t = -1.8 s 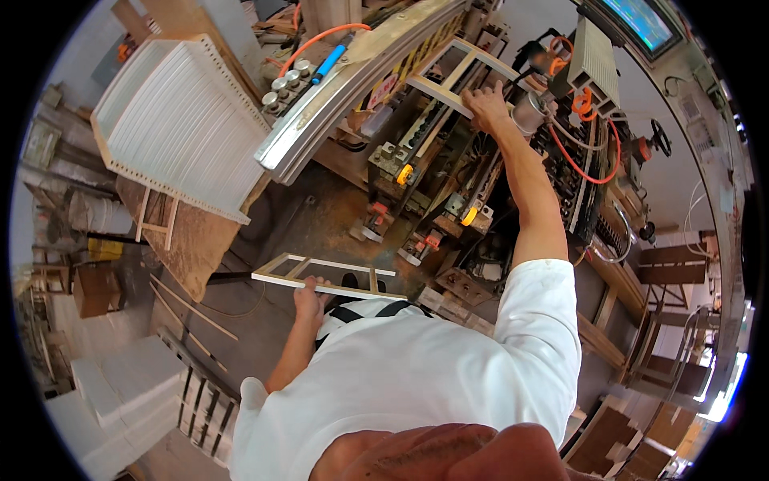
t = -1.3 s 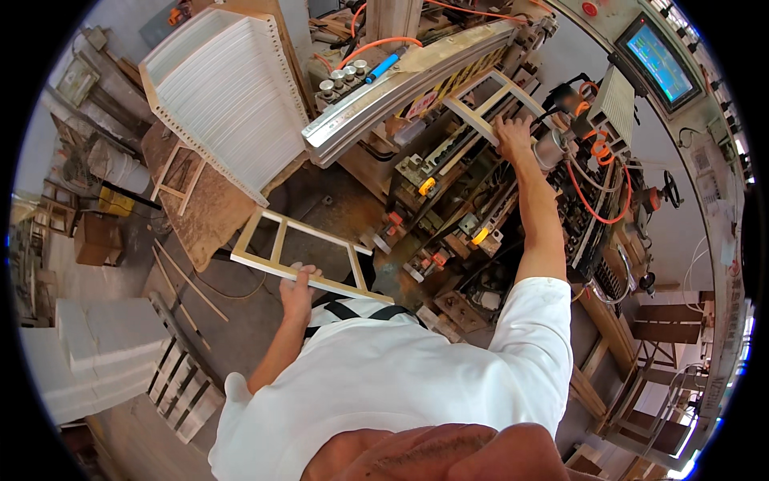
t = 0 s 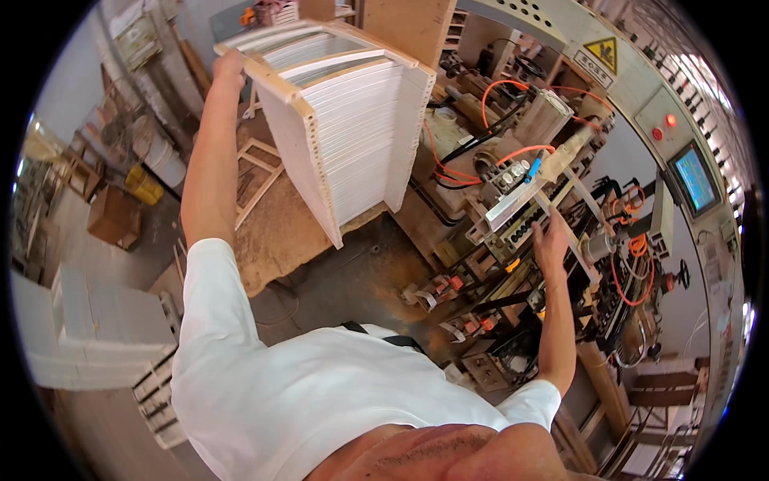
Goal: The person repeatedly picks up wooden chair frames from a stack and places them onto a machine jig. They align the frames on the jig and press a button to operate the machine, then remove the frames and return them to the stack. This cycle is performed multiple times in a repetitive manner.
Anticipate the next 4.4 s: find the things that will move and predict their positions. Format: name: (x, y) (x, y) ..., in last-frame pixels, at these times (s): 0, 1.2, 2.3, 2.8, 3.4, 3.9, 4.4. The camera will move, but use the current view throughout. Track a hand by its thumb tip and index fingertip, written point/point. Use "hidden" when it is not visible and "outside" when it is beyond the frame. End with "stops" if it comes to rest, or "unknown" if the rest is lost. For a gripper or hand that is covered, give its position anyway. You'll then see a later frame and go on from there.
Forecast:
light wooden chair frame: (315, 58) (338, 51) stops
light wooden chair frame: hidden outside (529, 476) (547, 344) (555, 261) (570, 241) (584, 208)
left hand: (236, 53)/(240, 53) (454, 141)/(458, 126) (516, 459)/(510, 462) (503, 320)/(512, 321) (503, 252)/(510, 252) (524, 227)/(527, 232) (539, 232)/(539, 237)
right hand: (536, 225)/(551, 206) (491, 448)/(504, 447) (495, 475)/(515, 469) (508, 394)/(523, 383) (525, 313)/(535, 303) (547, 282)/(554, 273) (571, 237)/(572, 231)

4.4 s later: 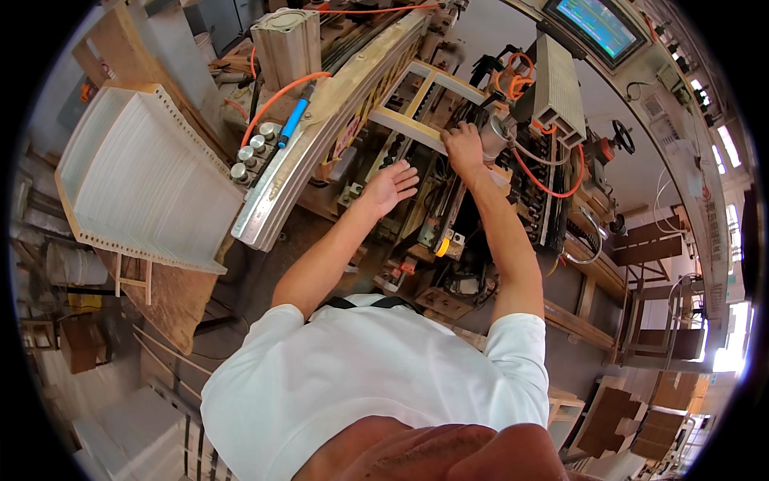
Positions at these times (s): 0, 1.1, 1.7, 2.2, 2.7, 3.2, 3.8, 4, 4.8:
light wooden chair frame: (435, 119) (396, 230) (344, 299) (307, 325) (312, 311) (297, 307) (167, 341) (104, 350) (120, 122)
light wooden chair frame: (437, 112) (432, 110) (432, 113) (435, 114) (429, 112) (431, 109) (433, 107) (433, 107) (452, 124)
left hand: (402, 160)/(408, 163) (378, 259)/(391, 263) (325, 338)/(337, 334) (293, 322)/(297, 324) (314, 306)/(318, 308) (311, 311)/(313, 308) (191, 390)/(187, 369) (86, 404)/(78, 378) (60, 157)/(62, 160)
right hand: (453, 145)/(451, 137) (436, 144)/(440, 139) (440, 141)/(440, 135) (440, 139)/(439, 132) (439, 140)/(436, 131) (437, 136)/(436, 129) (428, 138)/(439, 126) (442, 137)/(442, 127) (382, 217)/(391, 197)

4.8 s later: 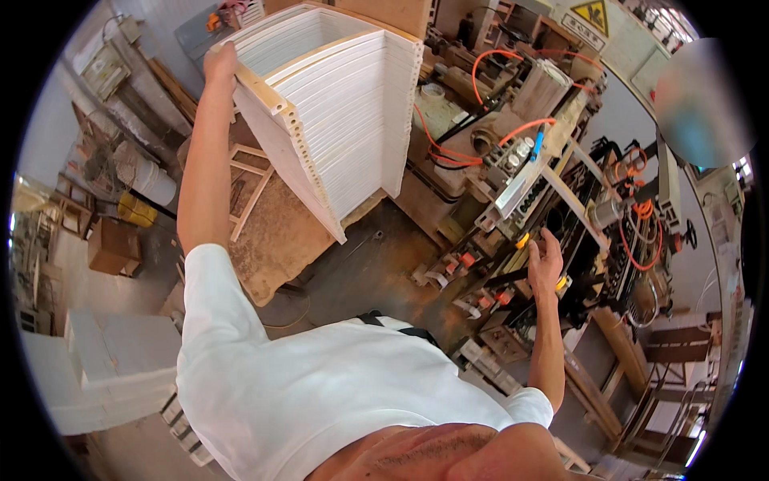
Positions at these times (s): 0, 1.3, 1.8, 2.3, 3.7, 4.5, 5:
light wooden chair frame: (318, 51) (300, 31) stops
light wooden chair frame: (583, 192) (583, 192) (583, 192) (583, 192) (583, 192) (572, 182) (566, 199)
light wooden chair frame: hidden outside outside (559, 373) (574, 198) (574, 173) (575, 176)
left hand: (232, 40)/(226, 48) (520, 373)/(522, 369) (490, 452)/(494, 445) (530, 353)/(536, 356) (543, 193)/(547, 199) (556, 183)/(556, 203) (549, 197)/(554, 206)
right hand: (533, 242)/(544, 230) outside outside (522, 403)/(537, 394) (571, 234)/(574, 224) (571, 203)/(573, 200) (574, 202)/(573, 200)

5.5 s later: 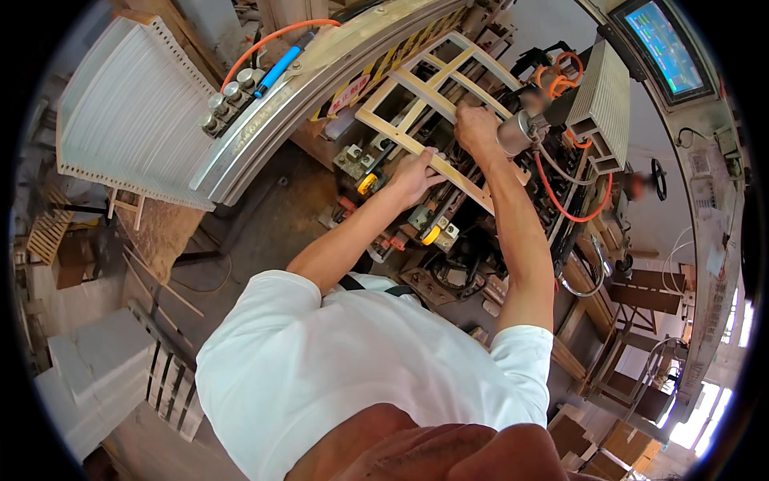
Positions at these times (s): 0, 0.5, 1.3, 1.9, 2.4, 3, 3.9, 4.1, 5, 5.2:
light wooden chair frame: (437, 135) (428, 138) (334, 247) (279, 275) (279, 265) (260, 263) (53, 216) (58, 126) (80, 74) (80, 76)
left hand: (429, 149)/(439, 152) (417, 147)/(424, 151) (293, 299)/(306, 292) (256, 283)/(264, 283) (274, 276)/(279, 275) (273, 279)/(275, 276) (31, 281)/(32, 255) unknown
right hand: (464, 125)/(465, 118) (464, 124)/(463, 124) (460, 125)/(463, 118) (463, 123)/(464, 113) (461, 127)/(461, 105) (463, 128)/(458, 92) (465, 127)/(469, 93) (464, 128)/(475, 95) (316, 242)/(325, 228) (323, 265)/(330, 253)

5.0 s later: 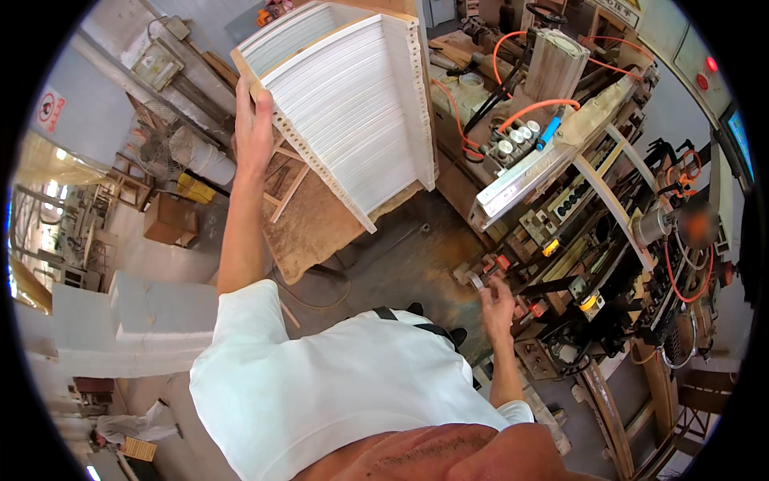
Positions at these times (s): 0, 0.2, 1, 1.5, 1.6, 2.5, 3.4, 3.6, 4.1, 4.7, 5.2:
light wooden chair frame: (622, 180) (622, 180) (622, 180) (622, 180) (622, 180) (622, 180) (622, 180) (622, 180) (622, 180) (614, 177) (604, 189)
light wooden chair frame: hidden hidden hidden outside outside outside (589, 245) (595, 237) (626, 190) (623, 169) (622, 173)
left hand: (253, 89)/(262, 72) (264, 94)/(261, 74) (228, 144)/(244, 121) (436, 338)/(437, 337) (453, 348)/(454, 345) (478, 472)/(480, 464) (546, 226)/(554, 231) (552, 219)/(561, 225) (584, 197)/(585, 202) (599, 184)/(601, 204) (594, 199)/(599, 204)
right hand: (484, 289)/(494, 278) (475, 313)/(483, 303) (480, 351)/(488, 344) (495, 464)/(511, 467) outside outside (567, 300)/(579, 289) (578, 289)/(587, 278) (616, 232)/(618, 224) (618, 211)/(618, 205) (618, 211)/(618, 204)

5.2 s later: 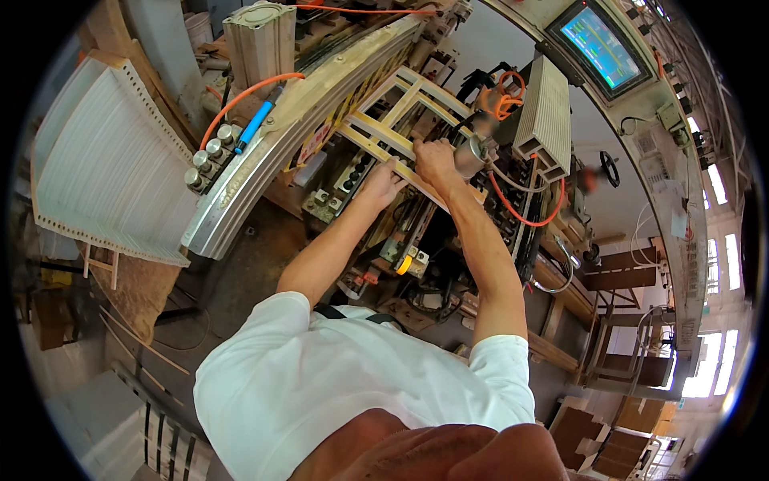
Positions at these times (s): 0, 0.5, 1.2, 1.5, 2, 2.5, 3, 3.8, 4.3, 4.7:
light wooden chair frame: (406, 139) (397, 158) (401, 165) (381, 196) (344, 266) (290, 321) (263, 309) (240, 301) (107, 346) (42, 192)
left hand: (392, 154)/(402, 156) (389, 189)/(397, 186) (386, 180)/(393, 180) (373, 215)/(379, 212) (318, 316)/(324, 306) (266, 348)/(273, 342) (258, 323)/(259, 321) (254, 330)/(249, 321) (108, 389)/(101, 368) unknown
right hand: (425, 158)/(423, 151) (424, 160)/(424, 154) (426, 157)/(422, 144) (427, 158)/(419, 142) (419, 156)/(418, 151) (418, 154)/(415, 149) (420, 152)/(417, 144) (424, 153)/(417, 129) (425, 154)/(421, 131) (412, 151)/(417, 125)

